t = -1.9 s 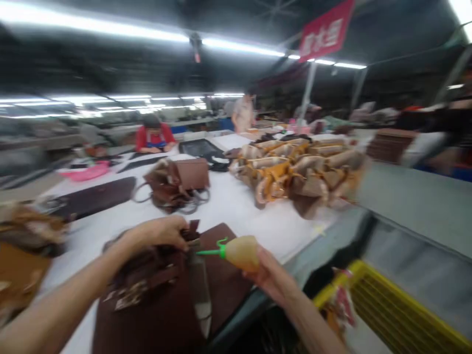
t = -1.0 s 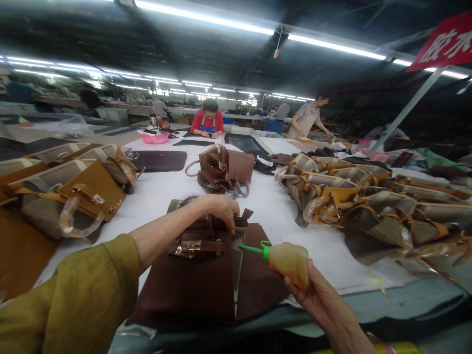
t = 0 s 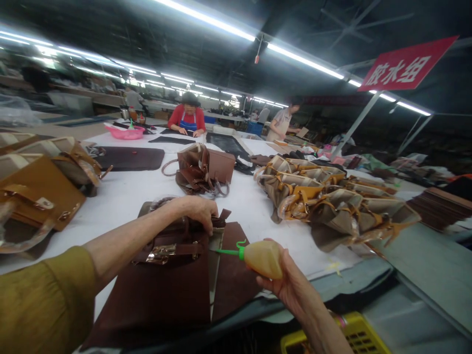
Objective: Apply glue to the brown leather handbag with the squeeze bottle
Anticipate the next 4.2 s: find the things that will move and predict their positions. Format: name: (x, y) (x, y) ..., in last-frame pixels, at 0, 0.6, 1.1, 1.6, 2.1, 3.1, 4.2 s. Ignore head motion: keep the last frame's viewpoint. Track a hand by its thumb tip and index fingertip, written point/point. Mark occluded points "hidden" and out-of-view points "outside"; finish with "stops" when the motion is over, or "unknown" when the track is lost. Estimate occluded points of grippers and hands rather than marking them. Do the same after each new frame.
glue squeeze bottle with green nozzle: (261, 258) (259, 257) (263, 253) (264, 242) (263, 238) (263, 248) (255, 288)
right hand: (281, 248)/(267, 242) (268, 249)/(267, 242) (264, 257)/(271, 242) (266, 249)/(275, 232) (264, 243)/(272, 226) (263, 255)/(270, 237) (255, 297)/(259, 272)

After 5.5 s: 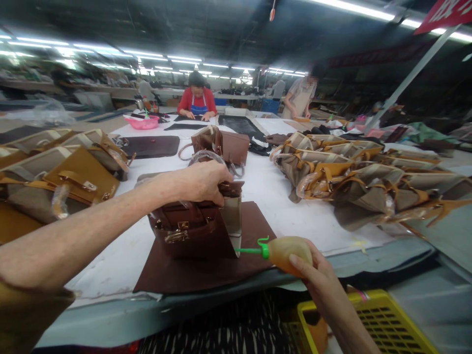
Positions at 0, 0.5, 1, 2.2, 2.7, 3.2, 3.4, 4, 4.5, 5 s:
brown leather handbag: (196, 218) (199, 230) (194, 243) (190, 249) (189, 250) (192, 252) (192, 252) (193, 262) (197, 262) (199, 261)
glue squeeze bottle with green nozzle: hidden (277, 246) (274, 238) (272, 240) (272, 236) (273, 243) (273, 241) (275, 249) (277, 257) (277, 251)
left hand: (222, 203)/(221, 197) (224, 220)/(229, 212) (215, 223)/(226, 224) (213, 231)/(234, 231) (210, 235)/(233, 233) (210, 237)/(230, 234) (208, 245)/(227, 241) (200, 274)/(220, 256) (204, 283)/(222, 267) (205, 284)/(221, 268)

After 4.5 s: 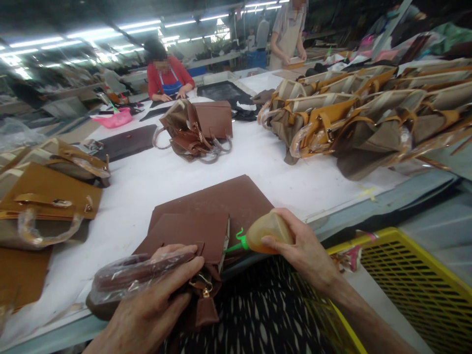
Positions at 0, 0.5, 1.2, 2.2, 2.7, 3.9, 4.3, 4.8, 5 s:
brown leather handbag: (170, 264) (171, 261) (169, 264) (166, 266) (164, 269) (160, 263) (161, 262) (147, 269) (144, 271)
glue squeeze bottle with green nozzle: (267, 233) (266, 226) (268, 236) (264, 245) (263, 245) hidden (266, 266) (263, 262) (260, 265)
left hand: (182, 283)/(202, 261) (182, 285)/(201, 261) (180, 283)/(198, 261) (175, 286)/(195, 261) (172, 283)/(193, 256) (169, 272)/(186, 246) (170, 269)/(186, 244) (156, 274)/(182, 248) (154, 275)/(180, 250)
right hand: (265, 234)/(268, 220) (261, 231)/(267, 215) (264, 236)/(267, 223) (262, 245)/(265, 230) (260, 245)/(266, 230) unknown

